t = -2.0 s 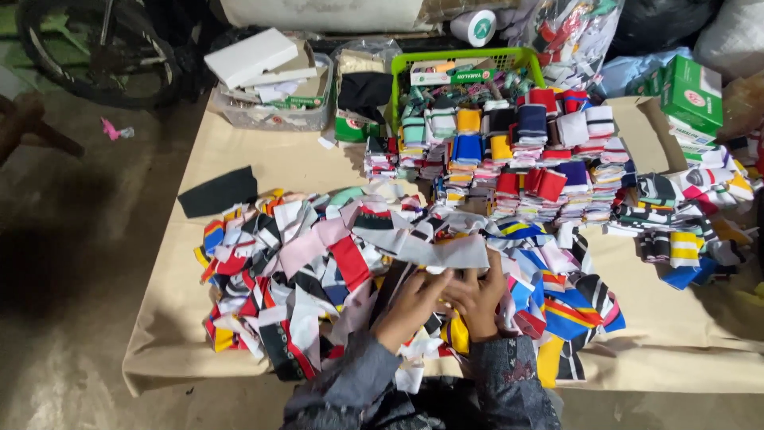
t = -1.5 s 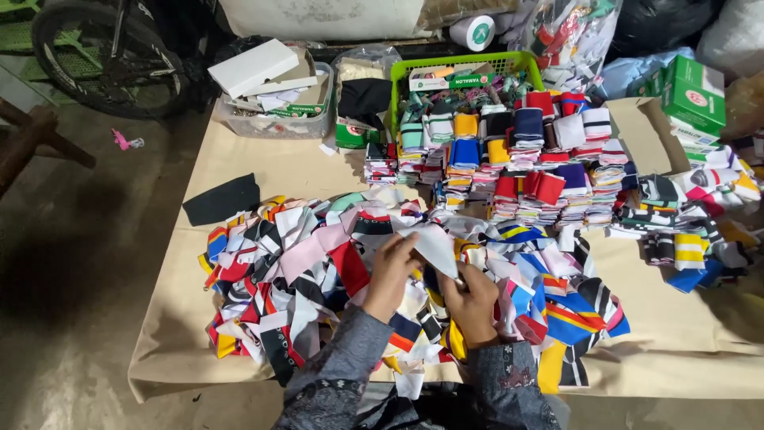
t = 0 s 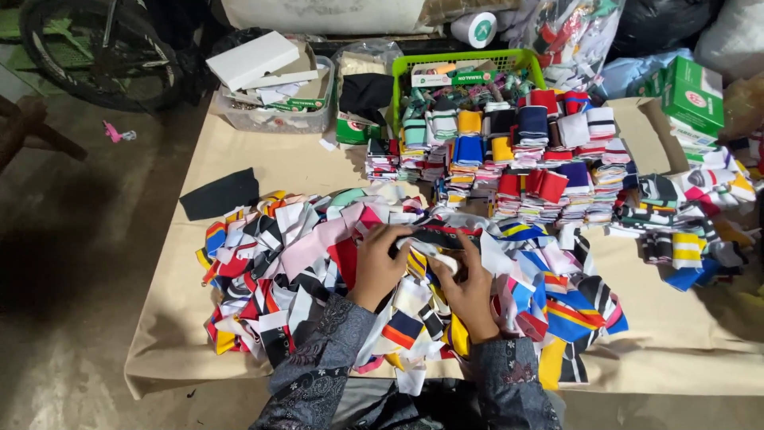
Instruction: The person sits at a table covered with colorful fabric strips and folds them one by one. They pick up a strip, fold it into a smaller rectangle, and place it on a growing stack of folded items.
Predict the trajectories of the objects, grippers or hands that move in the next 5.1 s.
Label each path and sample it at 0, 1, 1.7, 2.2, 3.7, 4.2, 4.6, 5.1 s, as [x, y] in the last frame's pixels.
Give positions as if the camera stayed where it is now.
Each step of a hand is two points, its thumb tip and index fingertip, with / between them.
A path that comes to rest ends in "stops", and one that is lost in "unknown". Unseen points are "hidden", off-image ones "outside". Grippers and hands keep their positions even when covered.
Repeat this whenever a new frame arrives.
black and red patterned fabric strip with white backing: [436, 236] [400, 241] [391, 243] [395, 272] [403, 271] [468, 272] [487, 270] [485, 271]
left hand: [408, 242]/[414, 233] [376, 234]/[374, 230] [352, 225]/[357, 221] [355, 254]/[354, 247] [343, 254]/[342, 253] [481, 258]/[483, 256] [496, 262]/[489, 254] [493, 264]/[481, 262]
right hand: [439, 262]/[460, 228] [407, 251]/[414, 232] [414, 240]/[414, 239] [445, 288]/[446, 307] [465, 275]/[466, 276] [480, 268]/[483, 269] [490, 265]/[490, 265] [490, 267]/[488, 269]

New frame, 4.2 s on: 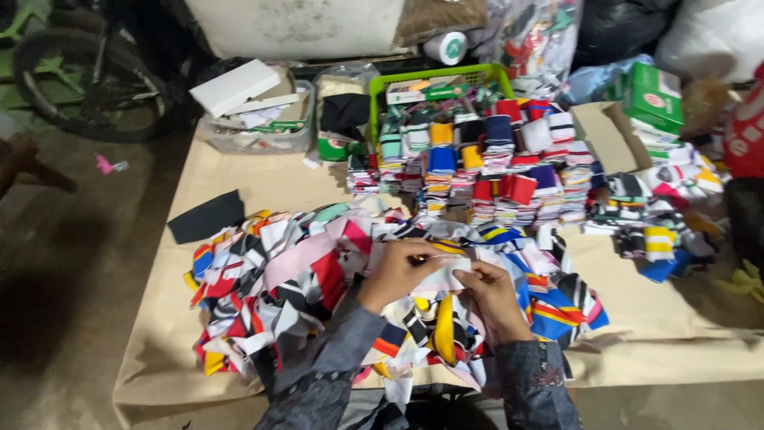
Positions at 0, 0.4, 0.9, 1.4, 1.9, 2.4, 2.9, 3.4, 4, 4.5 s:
black and red patterned fabric strip with white backing: [439, 276] [459, 273] [458, 274] [460, 281] [459, 279] [462, 277] [467, 274] [465, 275] [448, 280] [432, 292]
left hand: [447, 260]/[449, 258] [467, 264]/[461, 257] [464, 266]/[453, 265] [473, 269]/[457, 277] [466, 274]/[466, 267] [467, 272]/[460, 267] [472, 277]/[462, 271] [472, 267]/[458, 269] [441, 295]/[418, 308] [409, 321]/[407, 306]
right hand: [453, 272]/[456, 272] [461, 268]/[461, 267] [463, 270]/[461, 272] [459, 275]/[458, 274] [461, 274]/[458, 272] [470, 269]/[466, 273] [468, 269]/[464, 266] [467, 274]/[464, 268] [475, 272]/[470, 270] [485, 268]/[480, 267]

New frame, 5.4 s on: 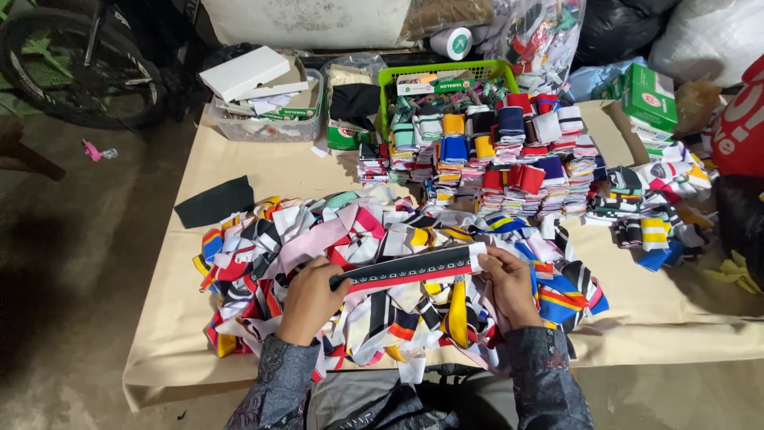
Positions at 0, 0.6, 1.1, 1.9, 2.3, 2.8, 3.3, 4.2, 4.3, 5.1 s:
black and red patterned fabric strip with white backing: [408, 269] [417, 264] [443, 254] [445, 252] [409, 261] [414, 262] [425, 249] [434, 245] [433, 246] [416, 246]
left hand: [349, 286]/[345, 282] [365, 269]/[360, 260] [410, 254]/[406, 244] [407, 253]/[406, 245] [402, 251]/[403, 243] [404, 260]/[406, 246] [394, 248]/[410, 240] [409, 244]/[414, 232] [410, 245]/[416, 232] [419, 243]/[421, 233]
right hand: [475, 256]/[473, 248] [492, 249]/[493, 248] [496, 252]/[497, 250] [505, 244]/[505, 246] [433, 256]/[430, 249] [426, 267]/[419, 234] [435, 259]/[434, 246] [457, 246]/[461, 231] [454, 249]/[459, 230] [427, 258]/[421, 246]

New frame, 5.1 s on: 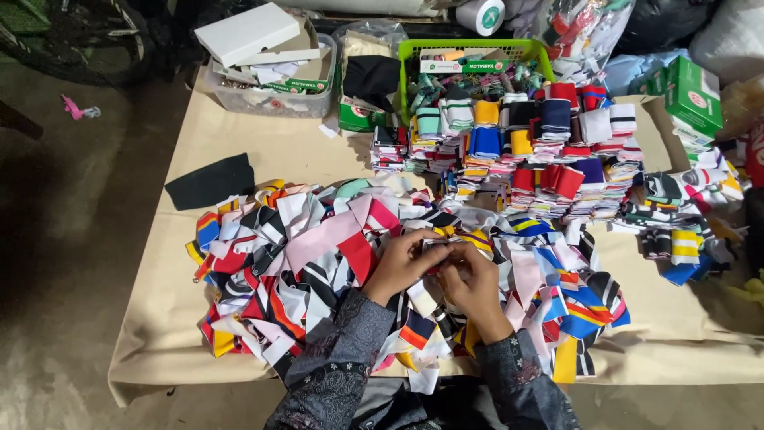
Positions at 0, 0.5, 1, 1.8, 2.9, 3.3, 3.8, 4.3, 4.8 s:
black and red patterned fabric strip with white backing: [439, 250] [443, 256] [450, 253] [458, 254] [448, 254] [441, 249] stops
left hand: [444, 248]/[446, 236] [438, 257]/[449, 243] [437, 248]/[445, 241] [444, 251]/[450, 240] [446, 261]/[443, 253] [440, 245]/[440, 240] stops
right hand: [449, 263]/[444, 250] [457, 267]/[452, 241] [467, 256]/[469, 253] [458, 259]/[457, 251] [454, 252]/[452, 240] [451, 237]/[450, 235] [444, 249]/[445, 241] [448, 248]/[440, 234] [456, 249]/[439, 237]

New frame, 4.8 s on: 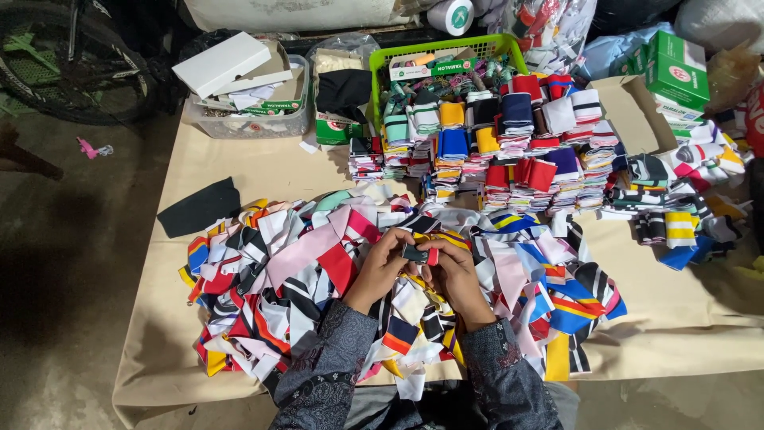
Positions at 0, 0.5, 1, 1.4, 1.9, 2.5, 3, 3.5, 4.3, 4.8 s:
black and red patterned fabric strip with white backing: [419, 254] [420, 253] [420, 252] [418, 254] [426, 252] [426, 249] [425, 248] [432, 237] [400, 219] [425, 163]
left hand: [410, 252]/[414, 243] [413, 249]/[414, 235] [413, 240]/[411, 245] [417, 242]/[409, 252] [413, 239]/[410, 255] [418, 246]/[410, 259] [416, 247]/[412, 259] [436, 245]/[424, 238] [404, 228]/[394, 224] [426, 168]/[417, 157]
right hand: [435, 253]/[418, 242] [433, 250]/[418, 238] [414, 262]/[418, 245] [415, 259]/[414, 255] [421, 258]/[419, 250] [428, 253]/[423, 251] [428, 249]/[423, 245] [443, 241]/[440, 233] [443, 236]/[436, 232] [443, 233]/[435, 231]

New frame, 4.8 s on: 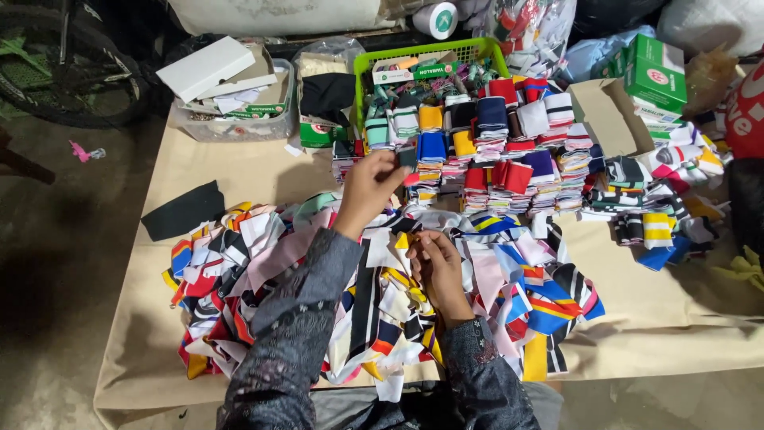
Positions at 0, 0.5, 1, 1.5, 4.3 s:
black and red patterned fabric strip with white backing: [407, 165] [434, 139] stops
left hand: [408, 170]/[400, 160] [429, 141]/[422, 131] [421, 143]/[422, 137] [399, 256]/[397, 247] [401, 248]/[398, 242]
right hand: [427, 235]/[419, 233] [423, 235]/[417, 233] [421, 235]/[417, 231] [425, 239]/[420, 236] outside

